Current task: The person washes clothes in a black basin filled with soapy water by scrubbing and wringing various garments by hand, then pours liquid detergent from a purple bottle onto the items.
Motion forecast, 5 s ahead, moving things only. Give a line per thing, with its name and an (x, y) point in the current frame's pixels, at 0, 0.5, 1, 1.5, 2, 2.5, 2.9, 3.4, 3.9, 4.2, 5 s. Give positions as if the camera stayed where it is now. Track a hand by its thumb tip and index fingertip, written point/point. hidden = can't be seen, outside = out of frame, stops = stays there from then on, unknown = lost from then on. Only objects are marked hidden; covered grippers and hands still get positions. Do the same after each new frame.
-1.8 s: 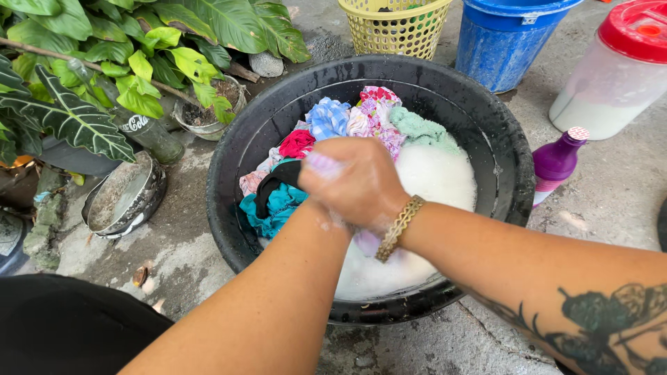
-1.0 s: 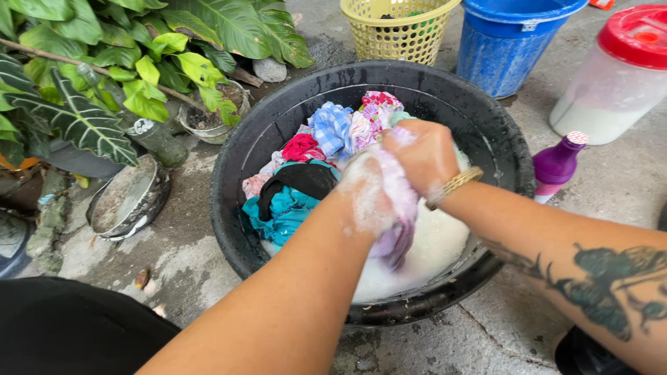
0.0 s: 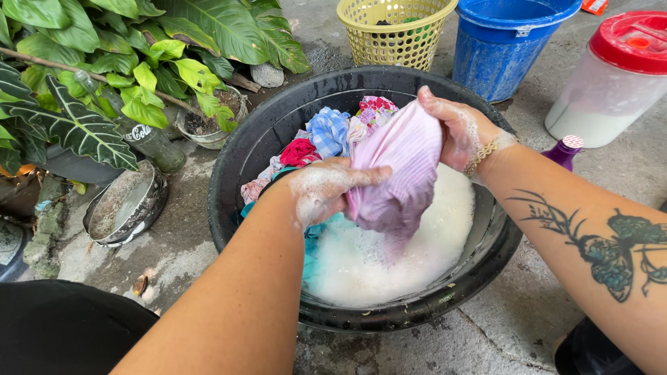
pink and white striped garment: (399, 172) (378, 169) (396, 249) (393, 210) (343, 232) (347, 206) (367, 169) (390, 207) (393, 233) (392, 196) (371, 157)
left hand: (382, 168)/(389, 164) (342, 120)/(380, 131) (373, 156)/(407, 167) (362, 151)/(396, 169) (318, 188)/(318, 182) (357, 172)/(359, 173) (360, 143)/(366, 148) (388, 230)/(378, 209) (383, 146)/(394, 167) (358, 128)/(398, 156) (333, 135)/(356, 135)
right hand: (427, 93)/(406, 111) (387, 108)/(384, 118) (338, 169)/(344, 179) (411, 124)/(418, 147) (447, 168)/(437, 182) (350, 137)/(343, 146) (389, 102)/(374, 118) (359, 138)/(363, 149) (355, 150)/(362, 164) (394, 126)/(404, 137) (432, 130)/(418, 136)

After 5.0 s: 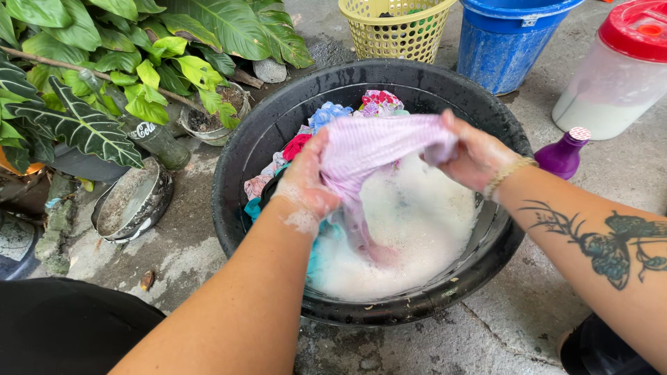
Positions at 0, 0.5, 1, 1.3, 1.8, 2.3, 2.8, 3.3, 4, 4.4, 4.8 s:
pink and white striped garment: (370, 151) (392, 218) (373, 174) (370, 170) (392, 214) (371, 169) (379, 158) (390, 197) (377, 146) (375, 136) (370, 110)
left hand: (331, 129)/(354, 128) (391, 166)/(408, 173) (348, 135)/(375, 137) (320, 133)/(335, 137) (382, 159)/(411, 164) (337, 109)/(359, 127) (329, 104)/(353, 118) (370, 137)/(393, 144) (281, 79)/(352, 107) (270, 66)/(350, 91) (246, 20)/(348, 43)
right hand: (431, 122)/(417, 129) (365, 165)/(370, 169) (383, 150)/(386, 146) (402, 152)/(399, 159) (362, 152)/(364, 156) (416, 148)/(427, 158) (420, 129)/(410, 131) (373, 143)/(379, 153) (477, 82)/(470, 104) (470, 86)/(460, 104) (474, 51)/(428, 78)

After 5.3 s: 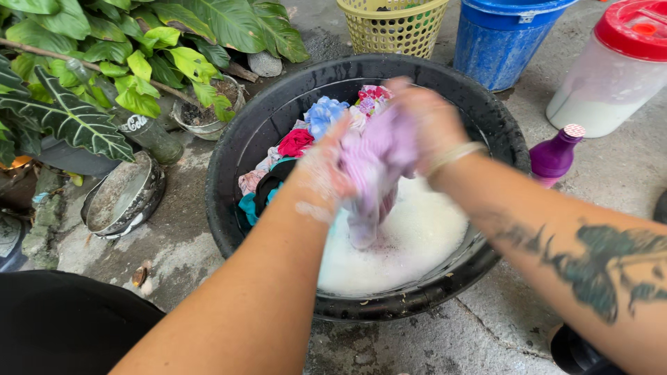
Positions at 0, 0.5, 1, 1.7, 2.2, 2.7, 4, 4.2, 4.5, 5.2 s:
pink and white striped garment: (375, 161) (389, 149) (361, 164) (393, 157) (391, 206) (376, 167) (350, 204) (367, 246) (349, 240) (356, 154)
left hand: (328, 100)/(364, 107) (357, 82)/(383, 95) (306, 110)/(371, 137) (294, 116)/(367, 131) (353, 150)/(401, 163) (321, 99)/(370, 112) (334, 144)/(351, 150) (351, 159)/(367, 164) (347, 158)/(361, 161) (325, 116)/(345, 122)
right hand: (384, 94)/(373, 109) (455, 107)/(453, 131) (421, 114)/(398, 133) (429, 112)/(403, 128) (357, 162)/(365, 173) (419, 129)/(420, 150) (332, 153)/(330, 168) (327, 167)/(331, 175) (312, 184)/(328, 195) (393, 122)/(393, 129)

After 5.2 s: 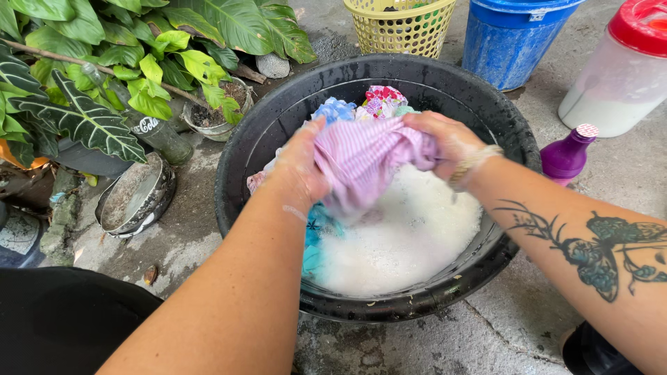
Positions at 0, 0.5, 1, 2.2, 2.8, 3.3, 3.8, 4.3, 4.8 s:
pink and white striped garment: (363, 156) (394, 215) (358, 163) (393, 208) (388, 186) (398, 157) (389, 155) (383, 167) (386, 165)
left hand: (331, 118)/(351, 124) (386, 162)/(405, 162) (305, 85)/(373, 98) (370, 152)/(383, 158) (371, 111)/(384, 122) (373, 138)/(364, 127) (367, 140)/(361, 135) (363, 147)/(350, 143) (371, 151)/(355, 151)
right hand: (400, 124)/(399, 131) (367, 143)/(374, 153) (402, 150)/(406, 145) (360, 147)/(362, 158) (397, 160)/(383, 159) (384, 131)/(376, 123) (401, 110)/(387, 107) (400, 129)/(385, 124) (396, 131)/(385, 129)

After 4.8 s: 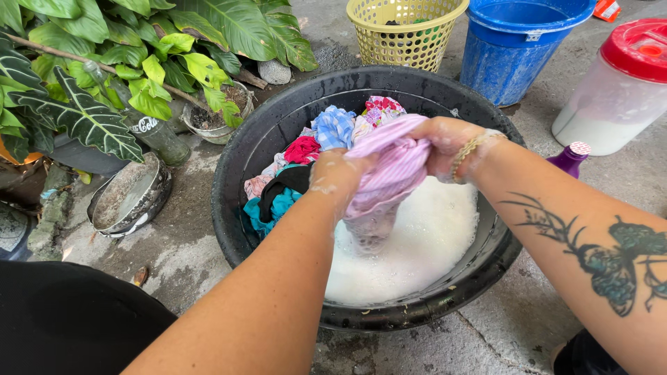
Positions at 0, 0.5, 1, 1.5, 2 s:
pink and white striped garment: (386, 172) (393, 182) (392, 190) (389, 193) (394, 181)
left hand: (371, 158)/(355, 157) (383, 171)/(366, 167) (385, 170)/(385, 169) (372, 170)/(360, 175) (374, 147)/(393, 147)
right hand: (397, 140)/(385, 137) (400, 145)/(390, 143) (395, 162)/(390, 159) (390, 176)/(386, 169) (397, 148)/(381, 156)

